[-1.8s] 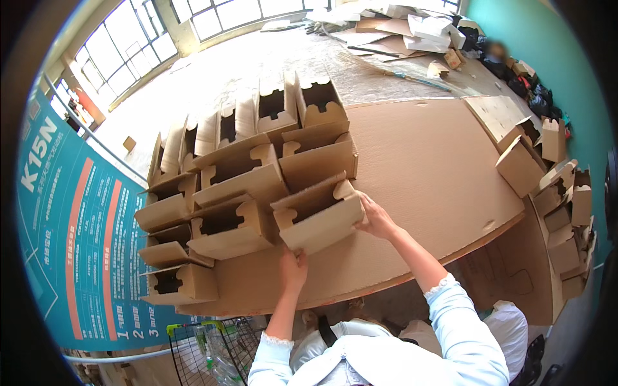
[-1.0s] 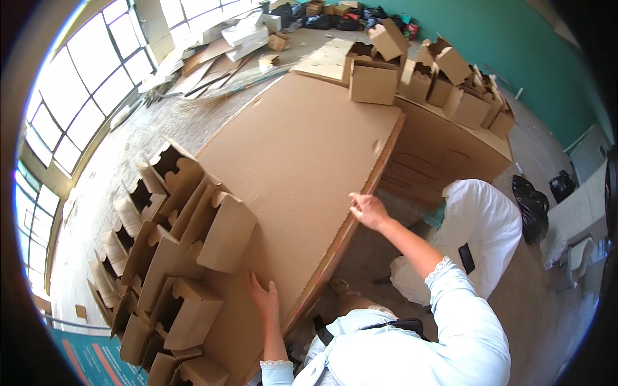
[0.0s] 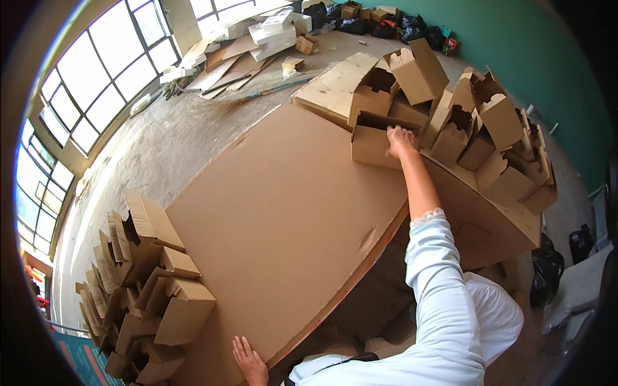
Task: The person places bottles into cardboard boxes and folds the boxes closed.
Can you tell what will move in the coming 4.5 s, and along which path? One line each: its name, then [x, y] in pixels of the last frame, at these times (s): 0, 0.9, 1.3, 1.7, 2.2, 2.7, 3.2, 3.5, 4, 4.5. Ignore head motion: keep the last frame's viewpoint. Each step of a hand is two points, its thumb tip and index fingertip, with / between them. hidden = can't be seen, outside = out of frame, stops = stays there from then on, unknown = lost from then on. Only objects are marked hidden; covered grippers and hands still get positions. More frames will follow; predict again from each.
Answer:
brown cardboard box: [382, 142] [211, 379] outside [198, 378] outside outside outside outside [188, 383] outside
clear bottle with green cap: hidden hidden hidden outside outside hidden [173, 383] [191, 382] [203, 370] [189, 383]
left hand: [258, 353]/[244, 338] outside outside outside outside unknown
right hand: [388, 153]/[391, 133] [248, 357]/[238, 352] [219, 366]/[205, 362] [230, 361]/[216, 352] [235, 383]/[222, 368] [246, 378]/[233, 362] [234, 371]/[229, 363] [230, 372]/[232, 370] [236, 370]/[233, 367] [227, 375]/[204, 366]

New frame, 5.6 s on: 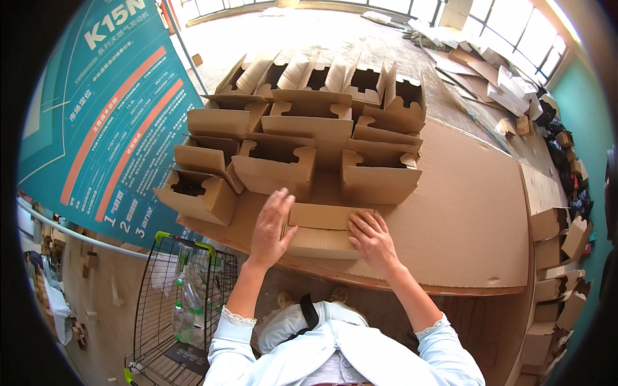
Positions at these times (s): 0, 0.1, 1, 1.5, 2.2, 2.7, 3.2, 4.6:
brown cardboard box: [326, 230] [327, 230] [259, 200] stops
brown cardboard box: [576, 238] [576, 238] [576, 238] [576, 238] [583, 239] [579, 242] [577, 234] [339, 236]
left hand: [300, 231]/[293, 200] [306, 242]/[305, 211] [236, 238]/[235, 219] [330, 269]/[341, 260] [396, 266]/[409, 250] [397, 267]/[407, 250] [400, 263]/[411, 251] [239, 341]/[232, 330]
right hand: [350, 241]/[350, 221] [350, 251]/[349, 218] [281, 224]/[280, 187] [360, 247]/[368, 221] [575, 227]/[580, 219] [577, 238]/[581, 234] [563, 282]/[569, 274] [394, 265]/[397, 254]

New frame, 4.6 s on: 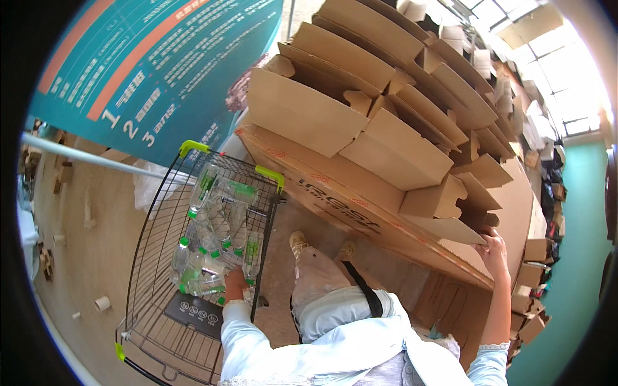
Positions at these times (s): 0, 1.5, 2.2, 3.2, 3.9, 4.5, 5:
brown cardboard box: [452, 209] [474, 228] [483, 226] [456, 219] [497, 230] [507, 152] [512, 163]
clear bottle with green cap: [210, 284] [507, 221] [483, 234] hidden hidden hidden hidden
left hand: [246, 287]/[237, 272] [511, 250]/[518, 197] [469, 245]/[478, 213] [427, 237]/[454, 201] [439, 251]/[462, 238] [415, 251]/[429, 235] [405, 245]/[422, 227]
right hand: [474, 246]/[477, 237] [471, 256]/[473, 256] [472, 257]/[503, 238] [450, 248]/[467, 208] [484, 240]/[505, 243] [487, 152]/[505, 158] [535, 240]/[538, 241]

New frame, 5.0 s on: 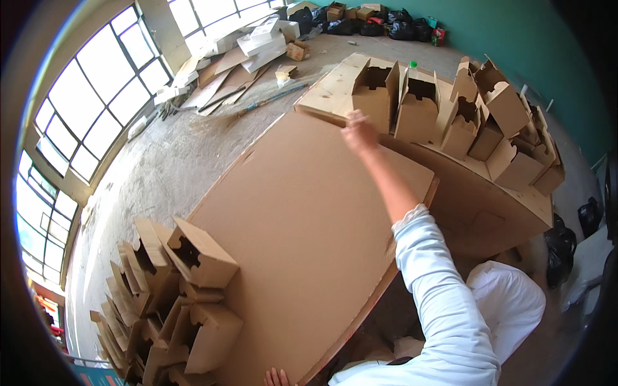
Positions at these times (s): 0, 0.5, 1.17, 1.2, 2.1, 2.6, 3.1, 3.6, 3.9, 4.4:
large brown cardboard box: [418, 109] [415, 110] [392, 189] [390, 207] [244, 384] [254, 381] outside outside outside outside
clear bottle with green cap: hidden hidden hidden hidden hidden outside outside outside outside [265, 373]
left hand: outside/[283, 373] outside/[280, 375] [298, 380]/[284, 367] [299, 380]/[285, 368] outside outside outside outside outside outside/[253, 376]
right hand: [347, 128]/[351, 116] [419, 129]/[418, 108] [427, 240]/[421, 229] [421, 257]/[414, 246] [289, 377]/[263, 375] outside/[279, 381] outside outside outside outside

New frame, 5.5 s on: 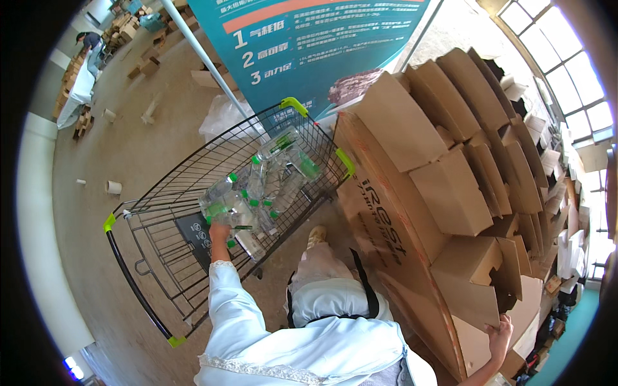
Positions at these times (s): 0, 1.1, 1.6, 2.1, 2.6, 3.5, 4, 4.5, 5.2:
large brown cardboard box: [480, 278] [481, 279] [492, 291] [499, 293] [493, 294] [488, 290] [482, 285] [486, 309] [500, 318]
clear bottle with green cap: [220, 210] [223, 166] [510, 298] [473, 297] [476, 299] hidden hidden hidden hidden
left hand: [234, 224]/[227, 223] [213, 165]/[215, 150] [495, 301]/[514, 280] [472, 295]/[478, 283] [464, 292]/[468, 280] [468, 287]/[483, 267] [450, 286]/[486, 251] [466, 293]/[501, 279] [491, 301]/[500, 285]
right hand: [486, 330]/[491, 323] [474, 322]/[480, 319] [476, 321]/[482, 322] [474, 322]/[500, 316] [483, 327]/[498, 319] [485, 300]/[513, 288] [461, 315]/[496, 289] [451, 340]/[489, 327] [480, 330]/[499, 339]

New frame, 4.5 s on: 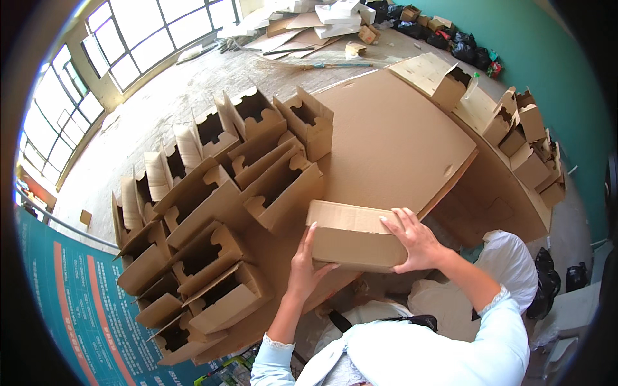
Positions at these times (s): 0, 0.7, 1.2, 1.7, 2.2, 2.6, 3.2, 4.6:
large brown cardboard box: [355, 235] [382, 171] [324, 100] [325, 100] [325, 100] [325, 100] [325, 100] hidden
brown cardboard box: [451, 88] [451, 88] [451, 88] [451, 88] [452, 90] [450, 98] [350, 236] [315, 262]
left hand: [336, 264]/[317, 223] [361, 188]/[343, 175] [349, 194]/[347, 193] [381, 223]/[375, 206] [381, 225]/[375, 206] [382, 222]/[377, 205] [338, 283]/[344, 247] outside
right hand: [395, 266]/[383, 217] [394, 207]/[410, 167] [313, 121]/[333, 95] [415, 77]/[420, 74] [446, 103]/[449, 99] [449, 125]/[448, 124] [410, 243]/[402, 245] [359, 257]/[349, 243]

